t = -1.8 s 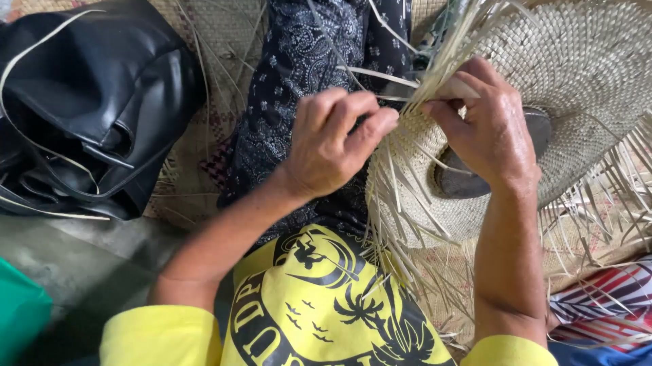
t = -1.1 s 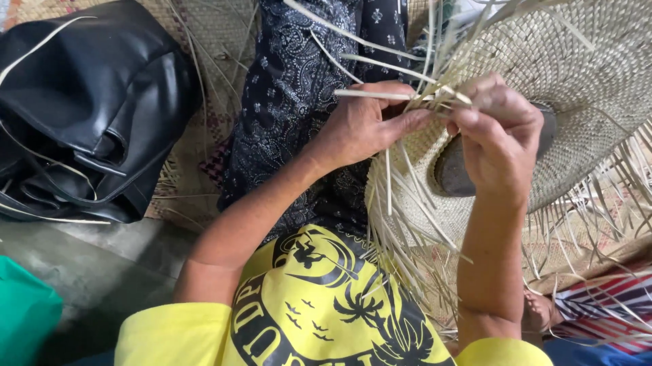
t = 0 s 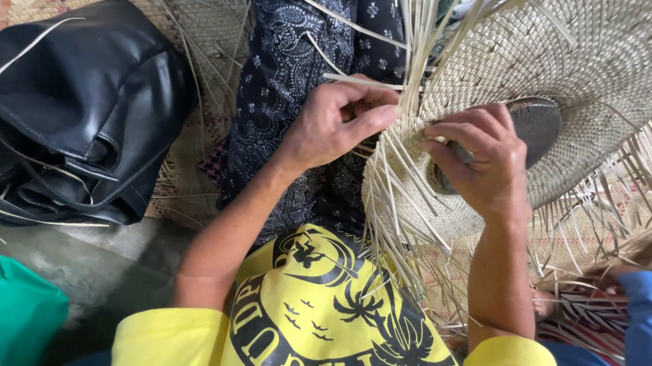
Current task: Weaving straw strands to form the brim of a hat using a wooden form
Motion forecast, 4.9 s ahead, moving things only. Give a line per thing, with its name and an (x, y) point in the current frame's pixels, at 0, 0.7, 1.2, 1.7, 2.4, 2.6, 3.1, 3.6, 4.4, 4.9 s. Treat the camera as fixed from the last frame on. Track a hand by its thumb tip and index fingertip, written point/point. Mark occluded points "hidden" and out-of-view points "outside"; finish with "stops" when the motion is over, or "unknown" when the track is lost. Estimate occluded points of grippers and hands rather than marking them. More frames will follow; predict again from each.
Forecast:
left hand: (391, 119)/(398, 105) (383, 80)/(392, 72) (384, 68)/(378, 64) (399, 130)/(395, 123) (407, 120)/(406, 121) (407, 123)/(403, 114) (389, 119)/(402, 61) (407, 117)/(406, 109) (406, 116)/(395, 129) (404, 122)/(398, 128)
right hand: (421, 143)/(430, 133) (413, 142)/(421, 132) (417, 138)/(423, 128) (424, 138)/(424, 135) (429, 126)/(418, 120) (424, 120)/(417, 112) (422, 130)/(424, 115) (422, 111)/(428, 109) (427, 145)/(424, 145) (437, 113)/(444, 116)

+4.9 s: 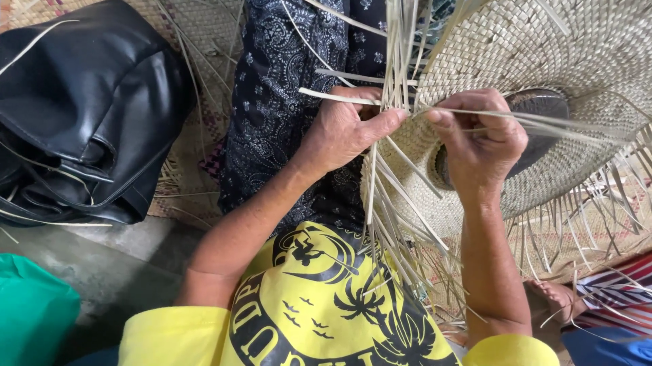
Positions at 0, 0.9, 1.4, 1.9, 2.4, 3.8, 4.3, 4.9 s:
woven straw hat: (527, 111) (525, 111) (529, 113) (527, 121) (560, 150) (520, 117) (505, 113) (483, 115)
dark round wooden hat form: (504, 137) (502, 138) (504, 141) (500, 145) (516, 179) (492, 148) (483, 149) (467, 148)
left hand: (400, 117)/(394, 124) (402, 114)/(396, 123) (391, 127)/(395, 117) (378, 132)/(369, 129) (361, 123)/(363, 112) (376, 147)/(373, 136) (367, 153)/(374, 135) (364, 141)/(371, 133)
right hand: (435, 108)/(443, 110) (431, 94)/(432, 93) (414, 51)/(428, 40) (375, 74)/(384, 70) (392, 16)/(416, 24) (407, 128)/(419, 110) (388, 145)/(376, 116) (386, 165)/(375, 153)

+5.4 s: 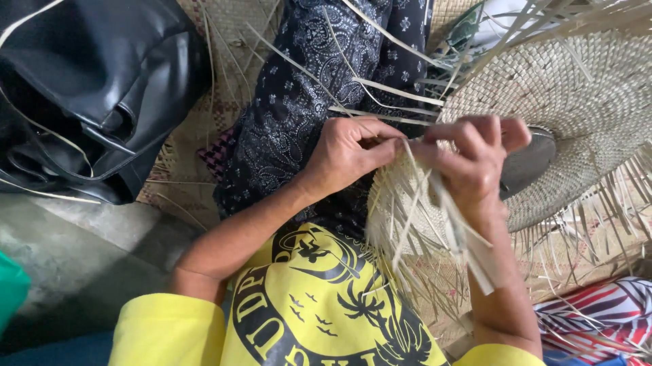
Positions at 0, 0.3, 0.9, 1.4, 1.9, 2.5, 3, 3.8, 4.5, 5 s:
woven straw hat: (520, 137) (518, 137) (520, 138) (521, 138) (524, 141) (525, 140) (527, 138) (530, 140) (535, 140) (536, 144)
left hand: (401, 147)/(403, 144) (395, 139)/(402, 140) (399, 142)/(391, 140) (407, 137)/(401, 139) (412, 144)/(416, 137) (420, 142)/(419, 138) (422, 137)/(417, 139) (427, 145)/(422, 142) (424, 135)/(423, 134) (431, 146)/(435, 128)
right hand: (405, 152)/(413, 153) (420, 149)/(416, 148) (396, 123)/(404, 114) (418, 134)/(411, 138) (415, 137)/(414, 134) (422, 118)/(421, 120) (441, 106)/(439, 114) (429, 131)/(432, 124) (481, 109)/(505, 103) (456, 127)/(454, 126)

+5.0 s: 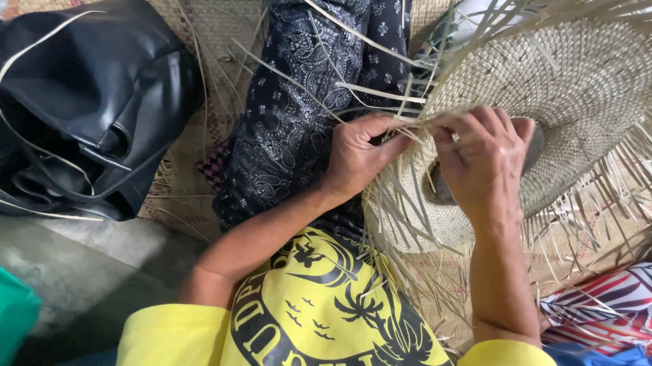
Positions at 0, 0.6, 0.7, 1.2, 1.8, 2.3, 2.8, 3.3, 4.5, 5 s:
woven straw hat: (514, 132) (517, 133) (516, 132) (522, 130) (500, 124) (495, 127) (497, 129) (501, 126) (498, 128) (504, 129)
left hand: (414, 142)/(416, 124) (422, 138)/(423, 123) (419, 134)/(423, 121) (411, 134)/(413, 121) (374, 136)/(373, 135) (375, 138)/(384, 135) (378, 138)/(385, 136) (385, 141)/(382, 147) (393, 133)/(400, 128) (398, 135)/(394, 134)
right hand: (437, 122)/(435, 121) (443, 132)/(446, 131) (461, 133)/(457, 128) (332, 222)/(314, 207) (436, 146)/(443, 129) (386, 135)/(388, 121) (396, 131)/(392, 129) (385, 120)/(392, 107) (400, 117)/(396, 117) (404, 117)/(408, 106)

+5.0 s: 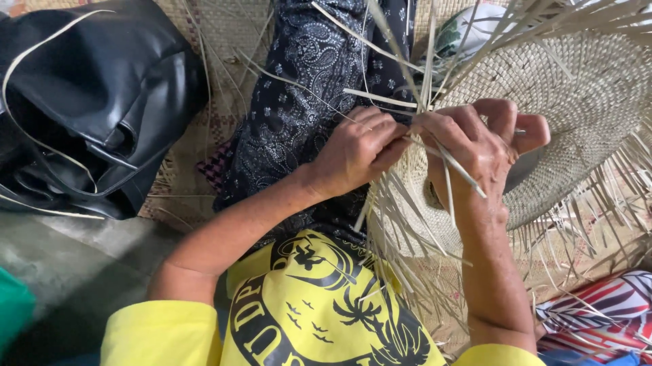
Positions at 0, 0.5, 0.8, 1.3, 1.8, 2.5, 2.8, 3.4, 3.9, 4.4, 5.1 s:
left hand: (405, 142)/(402, 140) (405, 138)/(415, 133) (417, 145)/(415, 138) (418, 140)/(422, 137) (417, 141)/(412, 141) (427, 134)/(416, 138) (419, 133)/(414, 132) (429, 139)/(415, 140) (394, 176)/(388, 175) (402, 163)/(395, 159) (304, 128)/(308, 132)
right hand: (413, 124)/(418, 114) (418, 131)/(415, 133) (424, 110)/(423, 112) (424, 136)/(426, 131) (440, 118)/(455, 113) (423, 167)/(429, 163) (432, 206)/(426, 200) (530, 188)/(477, 200) (505, 182)/(490, 192) (379, 259)/(374, 243) (454, 286)/(436, 273)

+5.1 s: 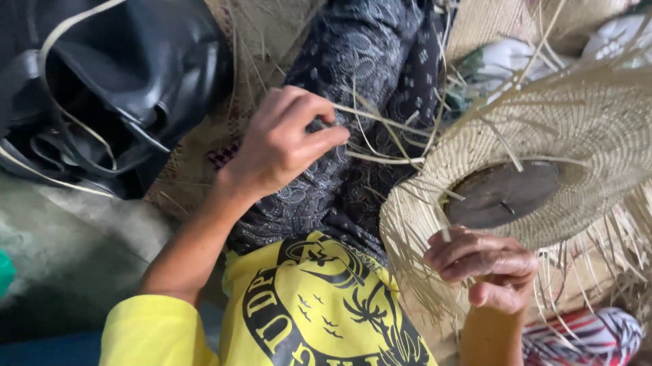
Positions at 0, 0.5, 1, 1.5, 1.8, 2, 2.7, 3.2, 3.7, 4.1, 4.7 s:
left hand: (340, 127)/(344, 131) (391, 239)/(403, 234) (353, 208)/(358, 207) (361, 195)/(366, 193) (366, 197)/(369, 193) (357, 190)/(359, 186) (381, 191)/(383, 177) (396, 186)/(397, 180) (394, 189)/(395, 185) (392, 186)/(399, 179) (396, 177)/(400, 177)
right hand: (470, 295)/(451, 281) (478, 259)/(479, 262) (555, 182)/(624, 177) (419, 205)/(423, 204) (427, 187)/(433, 193) (419, 189)/(428, 194) (410, 195)/(405, 191) (495, 150)/(494, 167) (405, 178)/(406, 176) (415, 180)/(400, 181) (425, 175)/(404, 178)

